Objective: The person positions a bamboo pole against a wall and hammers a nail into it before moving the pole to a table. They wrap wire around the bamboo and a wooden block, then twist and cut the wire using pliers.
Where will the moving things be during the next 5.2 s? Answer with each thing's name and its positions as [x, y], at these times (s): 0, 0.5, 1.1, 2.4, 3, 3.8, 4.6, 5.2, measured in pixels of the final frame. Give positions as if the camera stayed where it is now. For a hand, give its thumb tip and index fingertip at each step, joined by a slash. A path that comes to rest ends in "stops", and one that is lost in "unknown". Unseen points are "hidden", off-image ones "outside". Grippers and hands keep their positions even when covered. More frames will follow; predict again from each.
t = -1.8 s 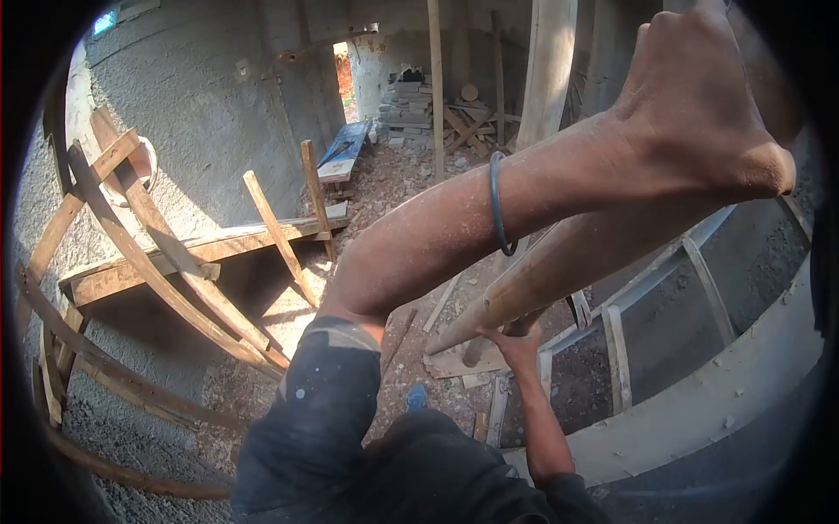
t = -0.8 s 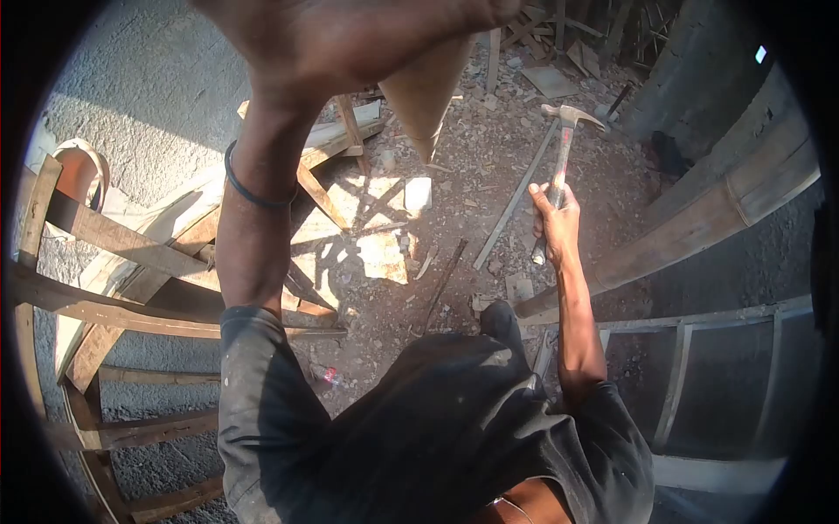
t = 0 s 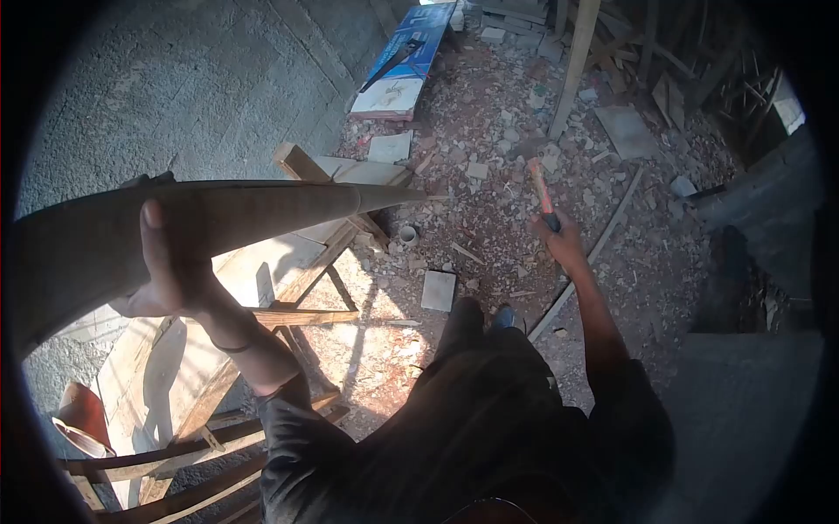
split bamboo pole: [243, 214] [319, 23] outside [417, 19] [417, 27] [413, 35] [379, 29] [378, 33]
claw hammer: [541, 190] [481, 39] outside outside outside outside outside outside
left hand: [149, 199]/[120, 200] outside outside [423, 41]/[409, 40] [424, 46]/[417, 50] [419, 59]/[416, 64] [402, 47]/[403, 50] [400, 52]/[398, 56]
right hand: [532, 219]/[537, 224] [487, 53]/[494, 60] outside outside outside outside outside outside

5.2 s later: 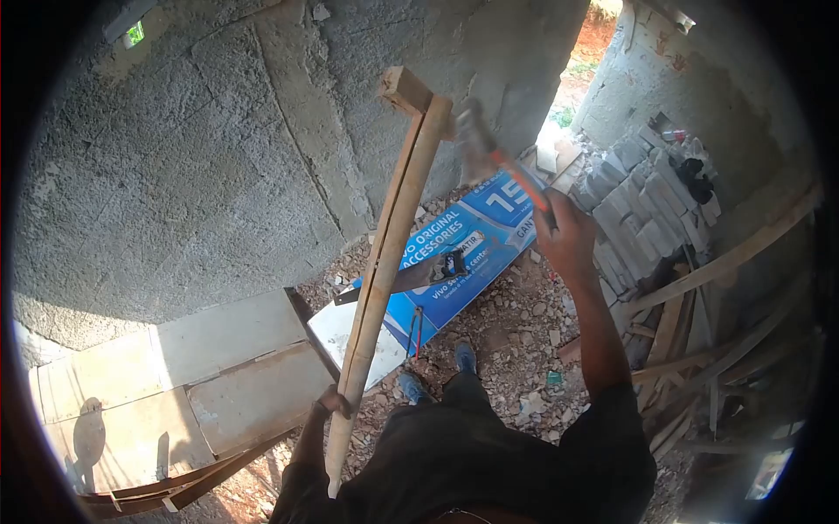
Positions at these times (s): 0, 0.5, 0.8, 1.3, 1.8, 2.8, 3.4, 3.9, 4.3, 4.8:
split bamboo pole: [372, 301] [401, 308] [402, 289] [366, 291] [386, 304] [421, 333] [464, 344] [460, 349] [460, 250] [470, 244]
claw hammer: [518, 177] [469, 52] [645, 196] [557, 106] [471, 115] [512, 240] stops
short wooden block: [417, 100] [474, 106] [485, 80] [403, 112] hidden hidden hidden hidden hidden hidden
thin tie wire: hidden hidden hidden hidden hidden hidden [460, 220] [450, 227] [470, 186] [491, 195]
left hand: [349, 413]/[352, 397] [364, 419]/[366, 401] [350, 421]/[361, 407] [332, 427]/[346, 406] [337, 435]/[350, 415] [403, 378]/[392, 371] [433, 366]/[426, 363] [431, 379]/[405, 368] [454, 218]/[441, 196] [477, 199]/[478, 198]
right hand: [554, 196]/[562, 196] [511, 74]/[512, 58] [582, 144]/[592, 157] [524, 107]/[534, 106] [490, 133]/[484, 118] [516, 252]/[519, 252] [493, 201]/[494, 195] [456, 230]/[454, 230] [477, 189]/[471, 187] [510, 199]/[505, 195]

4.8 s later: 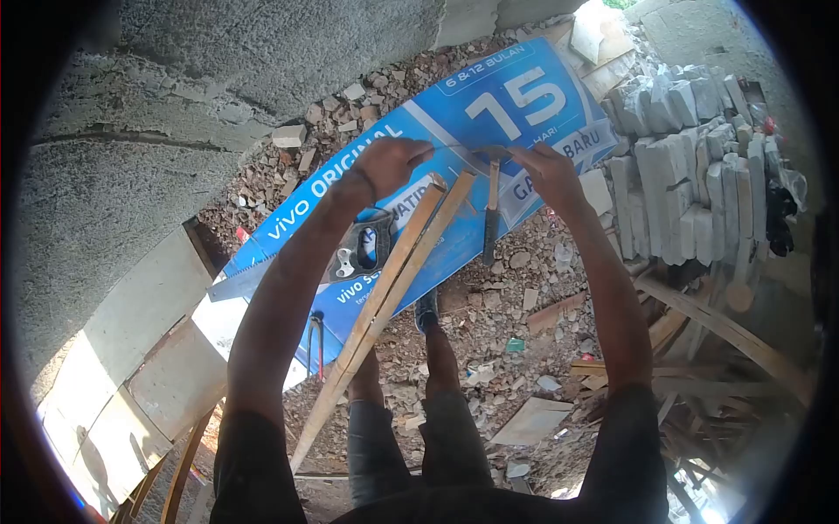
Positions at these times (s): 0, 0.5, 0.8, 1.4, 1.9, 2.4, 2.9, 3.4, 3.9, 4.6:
split bamboo pole: [380, 304] [390, 298] [397, 297] [401, 309] [408, 311] [417, 306] [419, 311] [422, 318] stops
thin tie wire: [469, 151] [434, 227] [429, 245] [428, 247] [439, 248] [435, 236] [423, 247] [459, 166] [487, 128] [501, 193]
left hand: [428, 156]/[432, 149] [414, 216]/[415, 231] [422, 218]/[423, 232] [431, 231]/[426, 239] [441, 237]/[433, 240] [427, 239]/[423, 247] [410, 211]/[424, 234] [474, 150]/[460, 170] [492, 113]/[483, 132] [470, 172]/[458, 204]
right hand: [521, 166]/[509, 151] [463, 229]/[458, 223] [454, 238]/[445, 245] [432, 250]/[437, 258] [450, 257]/[442, 255] [455, 240]/[454, 240] [448, 254]/[453, 234] [472, 166]/[468, 147] [499, 132]/[494, 127] [538, 209]/[538, 192]

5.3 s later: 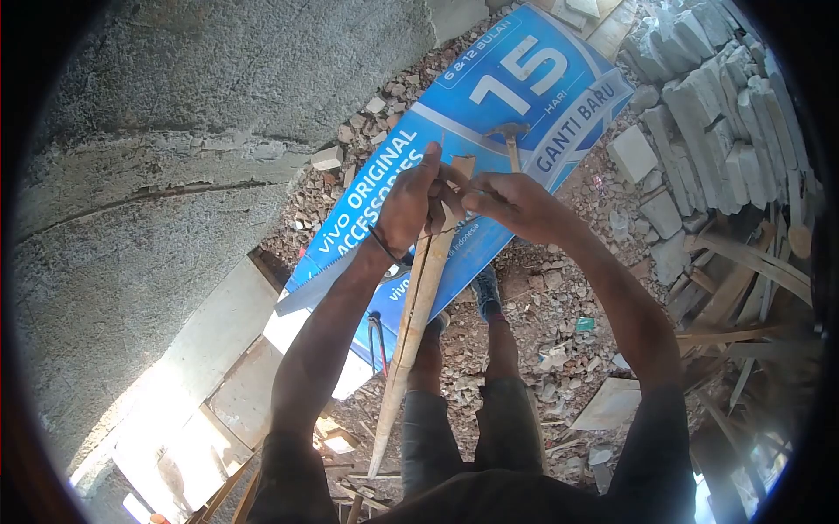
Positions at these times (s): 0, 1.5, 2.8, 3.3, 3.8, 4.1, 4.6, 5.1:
thin tie wire: [456, 210] [452, 235] [450, 222] [449, 229] [435, 213] [442, 221] [454, 230] [451, 236]
left hand: [443, 151]/[462, 181] [395, 221]/[399, 249] [420, 234]/[424, 244] [453, 234]/[457, 248] [459, 231]/[465, 225] [458, 230]/[466, 236] [460, 237]/[449, 249] [442, 245]/[440, 246]
right hand: [472, 194]/[470, 200] [503, 239]/[485, 249] [477, 223]/[480, 234] [466, 232]/[471, 244] [434, 243]/[441, 242] [455, 222]/[459, 222] [467, 223]/[459, 227] [461, 229]/[455, 237]

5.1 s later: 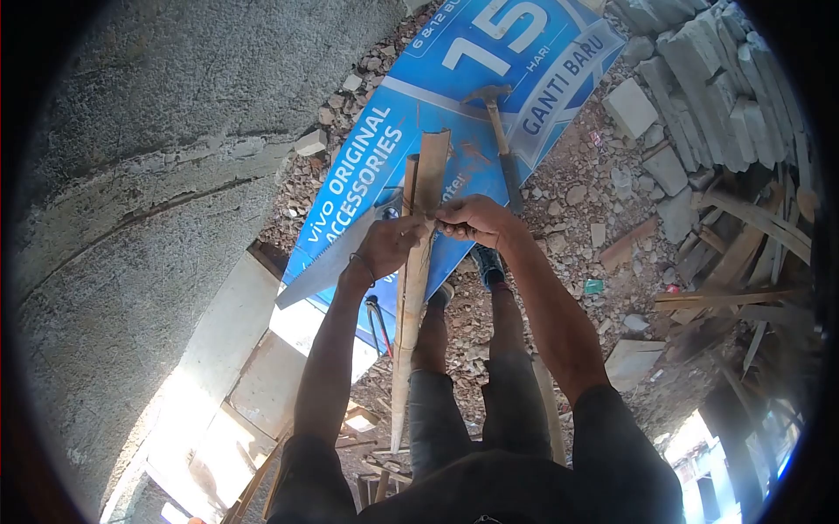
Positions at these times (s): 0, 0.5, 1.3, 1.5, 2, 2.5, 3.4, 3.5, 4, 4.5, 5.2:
split bamboo pole: [413, 286] [414, 283] [413, 284] [413, 285] [410, 289] [408, 287] [412, 281] [412, 278] [413, 311] [402, 297] [372, 305]
thin tie wire: [430, 219] [424, 211] [434, 209] [430, 210] [415, 207] [420, 222] [425, 212] stops
left hand: [420, 230]/[420, 230] [431, 214]/[419, 227] [424, 215]/[426, 221] [419, 219]/[419, 225] [413, 199]/[420, 205] [419, 201]/[418, 212] [417, 209]/[415, 218] [417, 210]/[417, 217] [415, 224]/[415, 222] [445, 220]/[442, 211] [413, 208]/[408, 211]
right hand: [440, 210]/[435, 219] [437, 219]/[436, 227] [450, 211]/[450, 209] [443, 205]/[449, 206] [410, 238]/[410, 225] [421, 208]/[409, 219] [432, 211]/[425, 223] [424, 216]/[424, 228] [441, 211]/[440, 208] [387, 232]/[391, 229] [431, 219]/[431, 226]

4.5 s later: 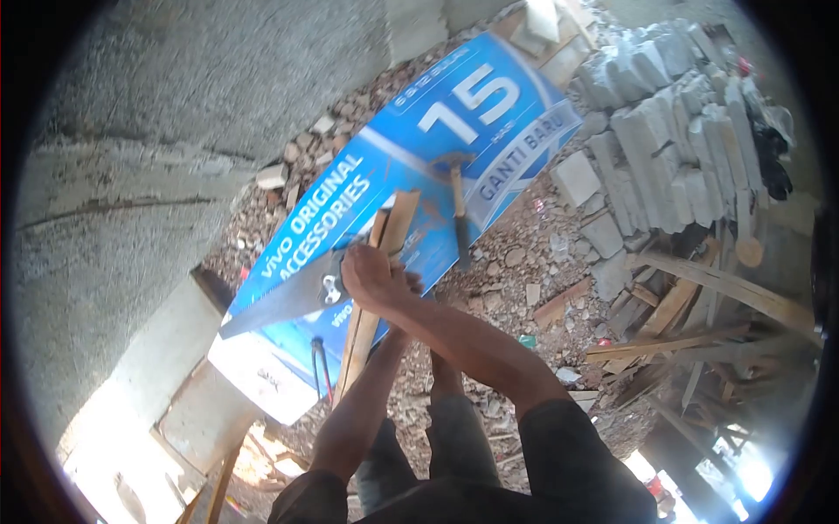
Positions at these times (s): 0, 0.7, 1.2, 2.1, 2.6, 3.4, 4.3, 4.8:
split bamboo pole: [359, 338] [334, 342] [315, 352] [315, 352] [322, 344] [348, 336] stops
red-handled pliers: [321, 367] [321, 367] [321, 367] [306, 353] [431, 326] [425, 315] [410, 314] [408, 316]
left hand: [404, 270]/[400, 263] [379, 255]/[374, 258] [375, 279]/[382, 279] [308, 355]/[294, 350] [381, 318]/[376, 297] [387, 268]/[381, 264] [388, 273]/[382, 273] [386, 272]/[381, 272]
right hand: [349, 275]/[353, 274] [395, 268]/[393, 274] [380, 260]/[398, 255] [415, 347]/[419, 341] [426, 364]/[435, 339] [443, 358]/[423, 333] [420, 351]/[399, 323] [420, 351]/[397, 318]

